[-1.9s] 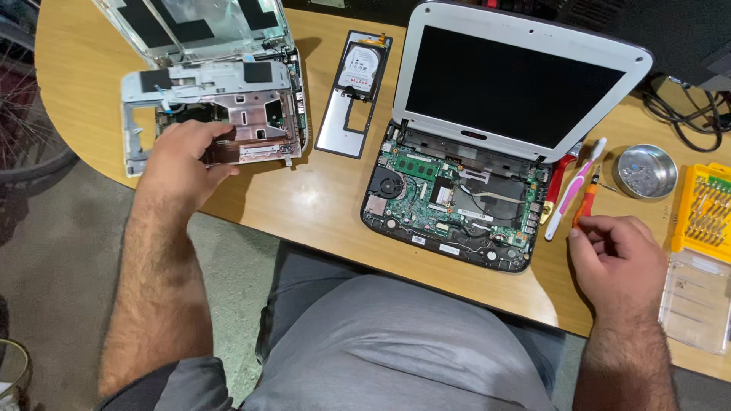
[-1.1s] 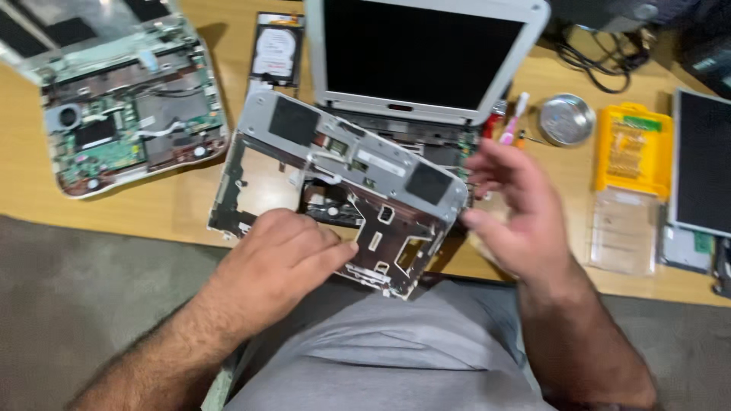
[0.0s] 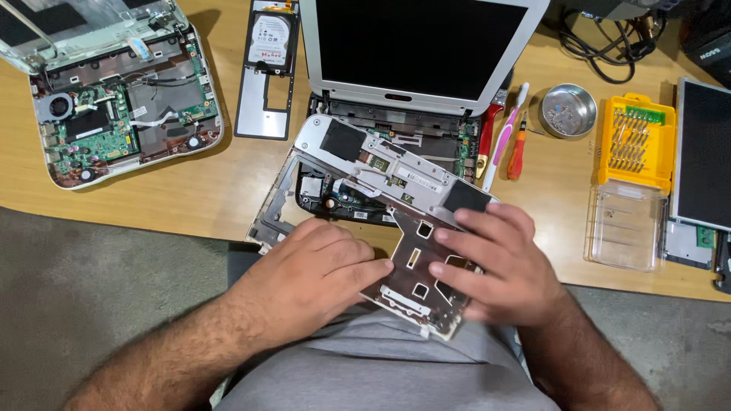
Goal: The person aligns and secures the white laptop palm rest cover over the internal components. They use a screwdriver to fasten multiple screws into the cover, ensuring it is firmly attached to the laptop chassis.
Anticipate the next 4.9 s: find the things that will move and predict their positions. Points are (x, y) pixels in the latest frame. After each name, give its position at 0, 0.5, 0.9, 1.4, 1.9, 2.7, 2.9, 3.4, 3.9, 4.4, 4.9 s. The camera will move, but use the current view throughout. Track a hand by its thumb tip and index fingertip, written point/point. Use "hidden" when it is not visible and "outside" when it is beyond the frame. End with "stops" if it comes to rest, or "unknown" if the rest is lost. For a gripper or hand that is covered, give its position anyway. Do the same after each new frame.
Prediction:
white palm rest cover: (375, 224) (392, 311) (440, 327) (445, 244) (418, 150) (425, 126) (421, 120) (390, 155) (389, 152) (390, 157) (391, 167)
left hand: (377, 285)/(387, 265) outside/(418, 366) (285, 218)/(325, 186) (331, 189)/(342, 154) (286, 182)/(309, 152) (302, 149)/(274, 111) (302, 140)/(275, 100) (303, 171)/(295, 129) (322, 208)/(316, 165) (321, 222)/(314, 169) (322, 223)/(304, 183)
right hand: (455, 322)/(434, 266) (493, 331)/(478, 298) (518, 319)/(525, 294) (531, 246)/(524, 234) (495, 156)/(500, 150) (530, 144)/(552, 125) (520, 136)/(539, 113) (451, 176)/(508, 112) (434, 214)/(460, 157) (438, 241)/(449, 182) (437, 238)/(458, 191)

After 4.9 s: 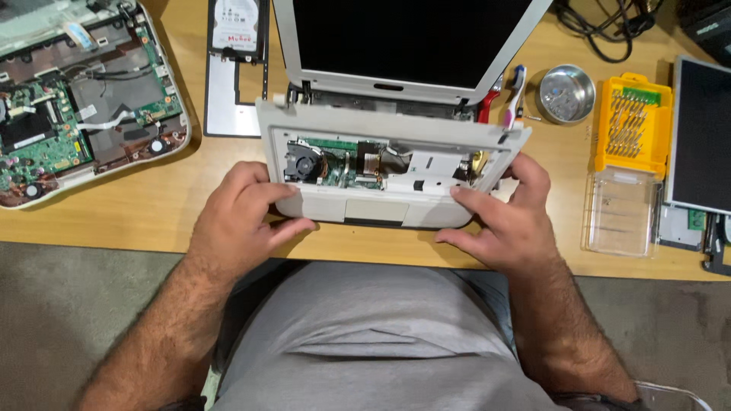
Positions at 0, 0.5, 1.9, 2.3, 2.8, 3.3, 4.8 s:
white palm rest cover: (384, 167) (393, 196) (378, 159) stops
left hand: (312, 230)/(288, 188) (309, 216)/(292, 204) (300, 220)/(295, 167) (304, 224)/(301, 172) (305, 224)/(303, 169) (305, 226)/(304, 171) (313, 223)/(303, 170)
right hand: (435, 240)/(457, 190) (449, 221)/(457, 212) (432, 235)/(453, 176) (434, 239)/(451, 185) (434, 238)/(451, 184) (436, 241)/(445, 188) (436, 232)/(447, 179)

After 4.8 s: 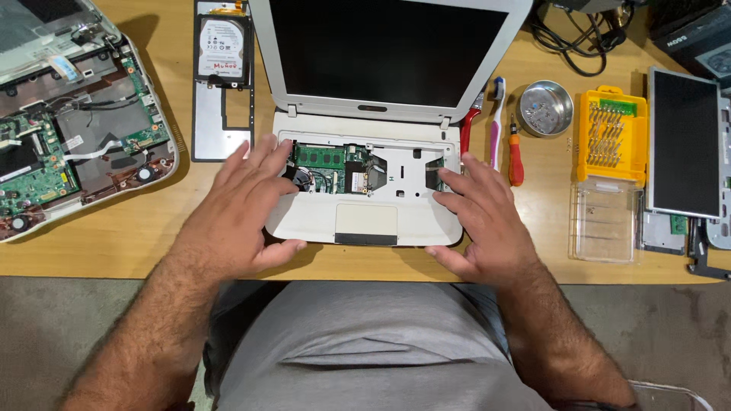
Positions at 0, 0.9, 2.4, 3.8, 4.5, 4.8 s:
left hand: (304, 245)/(293, 192) (299, 244)/(285, 188) (288, 132)/(278, 130) (307, 131)/(320, 122) (316, 133)/(320, 125) (321, 131)/(324, 121)
right hand: (427, 248)/(435, 196) (373, 192)/(395, 128) (419, 162)/(418, 140) (432, 145)/(425, 136) (420, 147)/(427, 141) (420, 147)/(429, 143)

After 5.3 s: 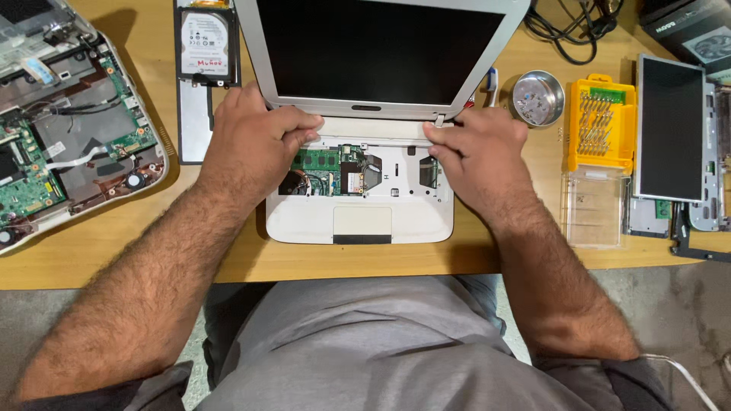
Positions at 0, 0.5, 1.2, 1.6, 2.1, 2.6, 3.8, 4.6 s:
left hand: (316, 133)/(316, 124) (307, 135)/(317, 125) (291, 167)/(327, 136) (370, 164)/(366, 121) (371, 165)/(368, 118) (351, 145)/(370, 119) (386, 261)/(396, 164) (386, 251)/(385, 183)
right hand: (433, 148)/(427, 140) (433, 147)/(418, 130) (431, 149)/(418, 130) (433, 149)/(418, 134) (440, 148)/(476, 114) (428, 148)/(457, 109) (430, 159)/(452, 152) (429, 133)/(427, 137)

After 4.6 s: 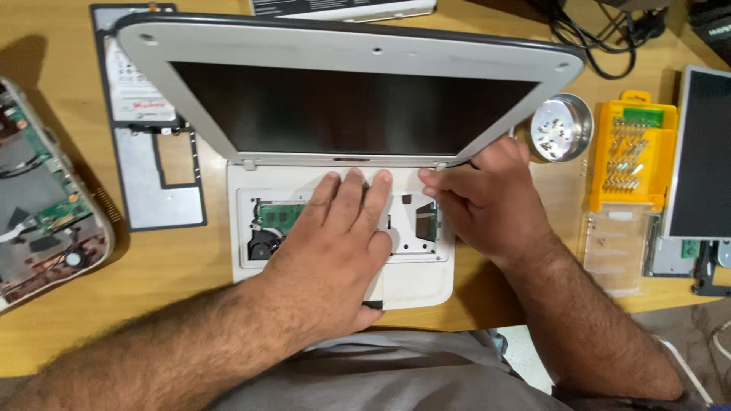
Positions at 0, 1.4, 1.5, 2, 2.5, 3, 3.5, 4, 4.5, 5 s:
white palm rest cover: (342, 235) (346, 241) (341, 243) (345, 233) (350, 250) (348, 248) (349, 256) (347, 258) (342, 265) (340, 264)
white laptop with black screen: (349, 156) (348, 169) (350, 170) (351, 161) (360, 174) (353, 175) (349, 181) (345, 180) (335, 183) (332, 178)
left hand: (376, 315)/(375, 237) (377, 317)/(344, 276) (350, 297)/(311, 267) (260, 241)/(217, 207) (251, 237)/(262, 224) (236, 218)/(260, 222) (255, 215)/(263, 210) (244, 213)/(255, 204) (241, 217)/(254, 202) (229, 216)/(255, 192)
right hand: (427, 179)/(424, 184) (369, 255)/(376, 196) (365, 256)/(377, 196) (368, 255)/(369, 207) (377, 255)/(377, 216) (366, 261)/(370, 209) (360, 272)/(374, 193) (320, 284)/(319, 200) (283, 304)/(272, 213) (283, 301)/(263, 217)

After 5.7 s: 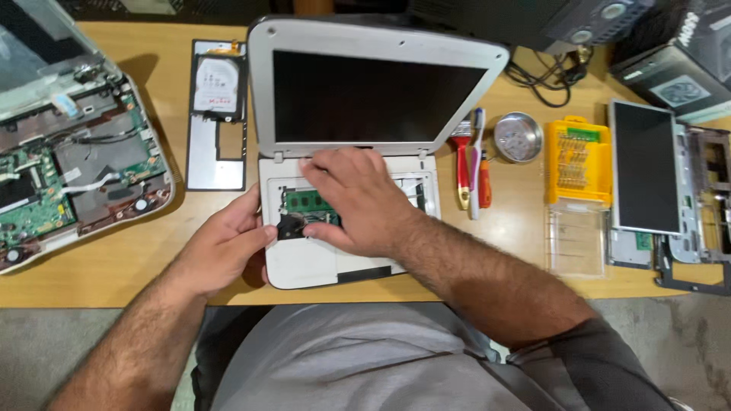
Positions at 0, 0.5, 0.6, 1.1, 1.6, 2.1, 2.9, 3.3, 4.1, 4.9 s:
white palm rest cover: (351, 217) (351, 218) (353, 216) (349, 204) (354, 197) (355, 192) (330, 210) (318, 225) (347, 240) (346, 241)
white laptop with black screen: (354, 146) (353, 146) (354, 148) (355, 144) (360, 144) (362, 142) (360, 152) (340, 149) (363, 178) (353, 180)
left hand: (272, 234)/(280, 178) (286, 270)/(270, 169) (288, 264)/(272, 168) (257, 226)/(252, 170) (285, 247)/(265, 196) (254, 209)/(258, 210) (199, 227)/(215, 220) (233, 232)/(224, 240) (258, 277)/(255, 271) (280, 319)/(268, 290)
right hand: (300, 234)/(305, 172) (299, 233)/(303, 169) (300, 229)/(304, 169) (406, 268)/(411, 240) (437, 225)/(435, 222) (429, 203)/(446, 197) (440, 204)/(432, 207) (419, 224)/(475, 189) (434, 242)/(427, 216) (377, 272)/(379, 210)

